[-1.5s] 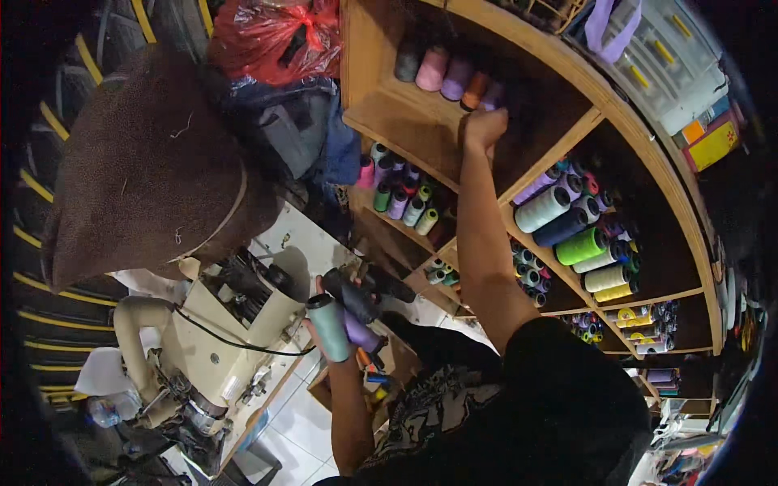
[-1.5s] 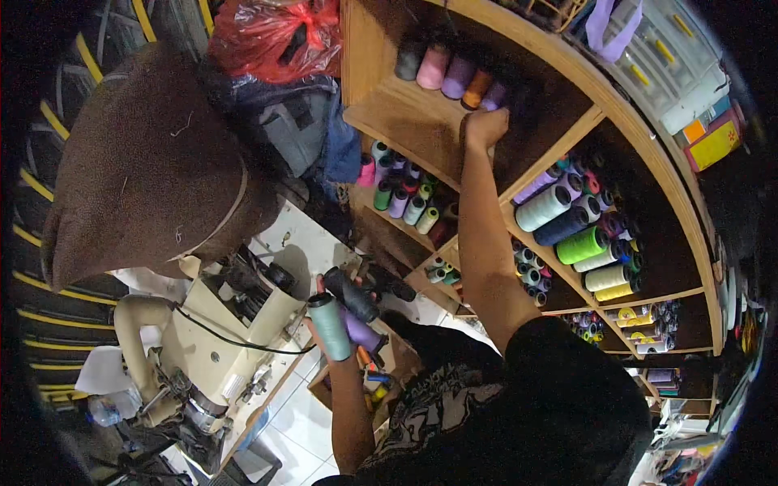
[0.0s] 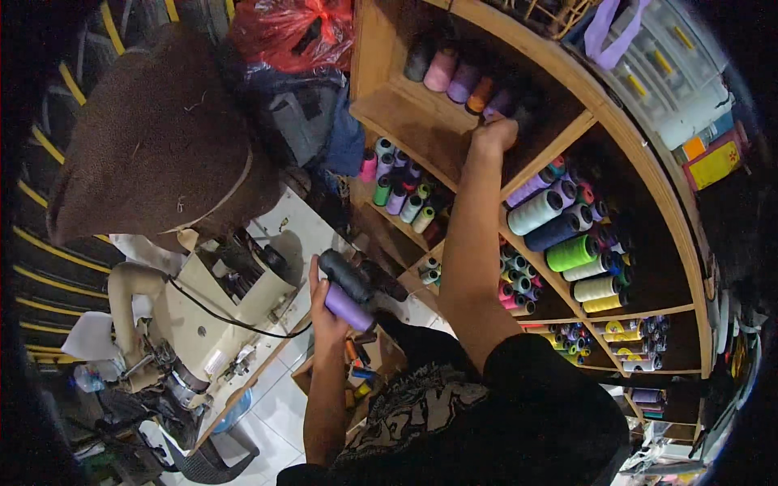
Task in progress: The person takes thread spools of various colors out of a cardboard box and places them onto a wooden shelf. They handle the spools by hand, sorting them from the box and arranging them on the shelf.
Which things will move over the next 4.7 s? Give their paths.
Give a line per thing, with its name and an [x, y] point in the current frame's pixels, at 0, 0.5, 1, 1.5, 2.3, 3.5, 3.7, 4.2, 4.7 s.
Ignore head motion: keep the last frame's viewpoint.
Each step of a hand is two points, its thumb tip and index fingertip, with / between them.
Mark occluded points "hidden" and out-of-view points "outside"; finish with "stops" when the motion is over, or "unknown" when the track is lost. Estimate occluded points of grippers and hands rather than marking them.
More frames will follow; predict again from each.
purple thread spool: [349, 309] [352, 315] [351, 312] [372, 231] [488, 112] [522, 134] stops
dark gray thread spool: [346, 276] [349, 284] [348, 278] [425, 182] hidden [452, 207] [462, 161] [504, 115] [505, 124]
left hand: [324, 283]/[316, 257] [330, 291]/[319, 268] [334, 285]/[319, 260] [366, 180]/[361, 169] [479, 140]/[463, 107] [433, 189]/[463, 168] [434, 174]/[445, 142] [487, 126]/[479, 112] [440, 190]/[433, 189]
right hand: [515, 112]/[510, 101] [490, 121]/[483, 120] [492, 122]/[488, 119] [417, 194]/[423, 178] [440, 182]/[437, 174] [453, 187]/[430, 189] [485, 172]/[442, 177] [459, 222]/[426, 233] [408, 287]/[403, 290]

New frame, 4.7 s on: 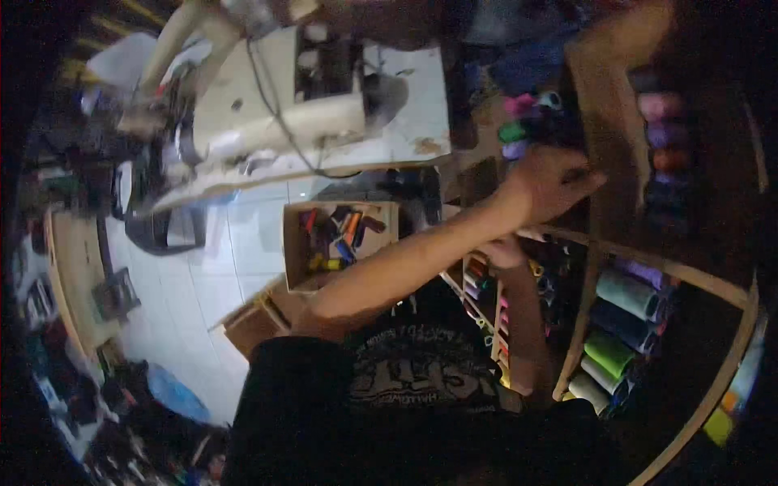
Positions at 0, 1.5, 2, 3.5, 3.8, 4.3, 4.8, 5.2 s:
brown thread spool: hidden [373, 234] hidden [331, 273] [312, 294] [353, 300] [594, 177] [649, 163]
navy thread spool: hidden [366, 253] [356, 241] [308, 318] [322, 349] [319, 340] [308, 316] [297, 306]
tan thread spool: hidden [354, 221] hidden [321, 223] [345, 220] [363, 241] [361, 253] [345, 243]
large orange thread spool: hidden [364, 225] [353, 226] [300, 254] [313, 255] [338, 292] [334, 278] [320, 268]
navy thread spool: hidden [338, 227] [342, 233] [294, 287] [298, 280] [311, 288] [300, 265] [285, 259]
left hand: [589, 188]/[581, 180] [344, 234]/[327, 230] [347, 236]/[341, 225] [295, 305]/[313, 266] [298, 302]/[323, 252] [291, 326]/[321, 274] [290, 308]/[322, 265] [288, 299]/[322, 260]
right hand: [465, 232]/[458, 229] [362, 236]/[373, 225] [357, 229]/[356, 228] [275, 310]/[284, 267] [268, 335]/[303, 280] [314, 340]/[349, 281] [607, 165]/[625, 141] [674, 150]/[677, 162]

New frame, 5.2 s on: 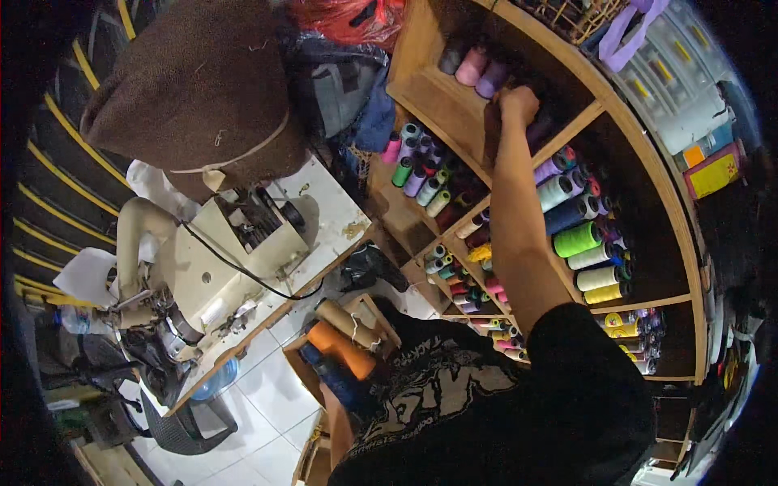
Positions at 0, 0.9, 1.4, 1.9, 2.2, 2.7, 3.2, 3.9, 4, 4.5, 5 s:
navy thread spool: [344, 384] [354, 377] [357, 376] [441, 95] [491, 95] stops
tan thread spool: [348, 323] hidden hidden [369, 291] [360, 300] [348, 307] [364, 295] [408, 176] [412, 172] [478, 107] [479, 64]
large orange thread spool: [342, 349] [351, 336] [380, 352] [356, 320] [348, 329] [338, 337] [353, 322] [363, 354] [370, 366] [377, 375] [376, 373]
navy thread spool: [312, 357] [326, 341] [334, 339] [342, 337] [334, 345] [328, 356] [341, 339] [344, 363] [350, 371] [354, 385] [353, 380]
maroon thread spool: hidden hidden hidden hidden hidden hidden hidden [383, 334] [387, 343] [391, 348] [393, 353]
left hand: [334, 382]/[339, 344] [336, 368]/[345, 331] [336, 366]/[346, 330] [339, 359]/[349, 321] [334, 360]/[343, 322] [327, 366]/[334, 327] [337, 353]/[344, 310] [347, 380]/[363, 298] [346, 377]/[370, 306] [335, 364]/[366, 326] [356, 406]/[369, 318]
right hand: [503, 87]/[513, 92] [338, 347]/[331, 305] [349, 358]/[337, 337] [454, 75]/[464, 64] [491, 64]/[505, 68] [491, 66]/[504, 69] [343, 279]/[329, 260] [419, 166]/[418, 138] [427, 158]/[429, 132] [498, 86]/[510, 73] [479, 44]/[500, 45]

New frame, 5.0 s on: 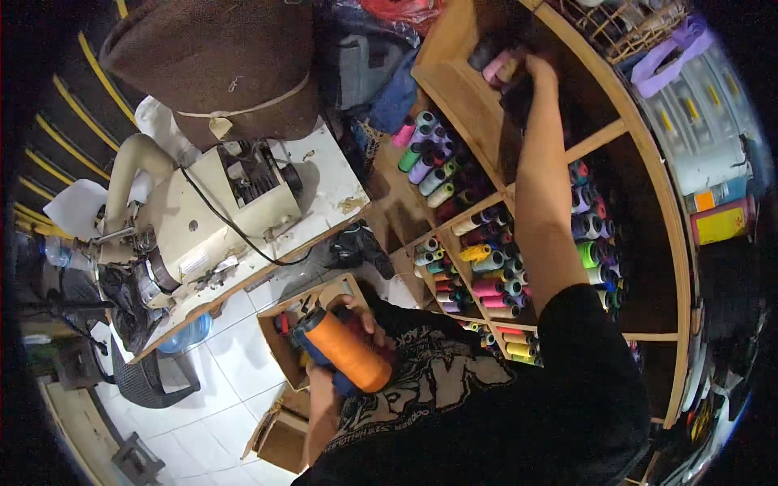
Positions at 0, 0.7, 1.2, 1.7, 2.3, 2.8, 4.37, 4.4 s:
tan thread spool: [511, 67] [506, 73] [502, 81] [502, 81] [502, 81] hidden hidden hidden
large orange thread spool: [346, 351] [332, 333] [377, 193] [484, 72] [494, 72] stops
navy thread spool: [321, 355] [318, 345] [327, 327] [314, 330] [360, 298] [453, 55] [482, 64] [482, 64]
maroon thread spool: [368, 334] [358, 322] [352, 315] [338, 314] [346, 306] [352, 300] [466, 56] [461, 57]
left hand: [319, 383]/[349, 294] [319, 357]/[325, 291] [331, 334]/[334, 275] [317, 333]/[315, 278] [379, 304]/[359, 270] [340, 284]/[336, 265] [343, 279]/[268, 258] [338, 285]/[266, 267]
right hand: [514, 48]/[535, 54] [436, 87]/[434, 68] [380, 151]/[382, 141] [489, 56]/[500, 57] [350, 263]/[342, 234] [454, 39]/[463, 28] [470, 43]/[481, 35] [467, 42]/[479, 34]

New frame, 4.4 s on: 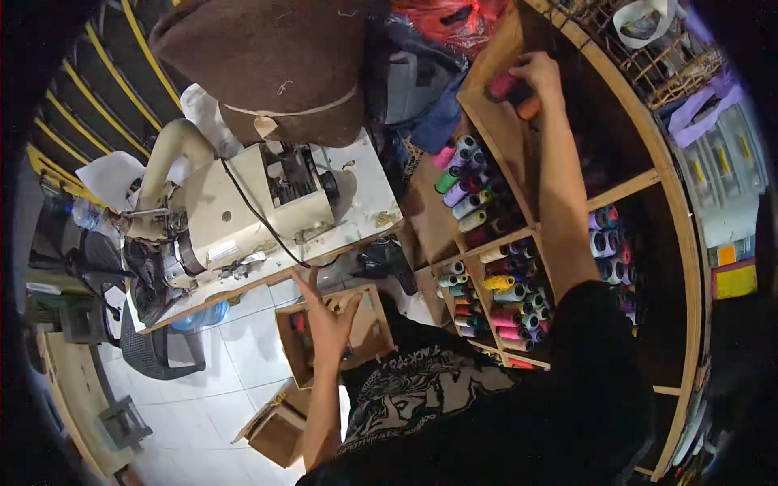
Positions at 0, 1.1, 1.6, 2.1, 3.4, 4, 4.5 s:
bright yellow thread spool: hidden [326, 357] [326, 357] hidden [324, 350] [334, 327] [344, 252]
mustard yellow thread spool: hidden [303, 358] [315, 359] [324, 361] [321, 332] [325, 284] [337, 211]
bright blue thread spool: hidden [324, 345] [339, 345] [366, 296] [335, 326] [358, 288] [467, 197]
gray-green thread spool: hidden [370, 297] [370, 297] hidden [339, 329] [346, 316] [444, 208]
left hand: [358, 298]/[292, 270] [328, 354]/[327, 353] [318, 351]/[315, 349] [339, 353]/[336, 347] [323, 348]/[327, 344] [309, 327]/[321, 302] [341, 240]/[341, 222]
right hand: [508, 71]/[520, 64] [350, 341]/[350, 337] [339, 348]/[343, 336] [366, 301]/[372, 294] [339, 338]/[340, 331] [351, 320]/[356, 299] [449, 220]/[452, 205]

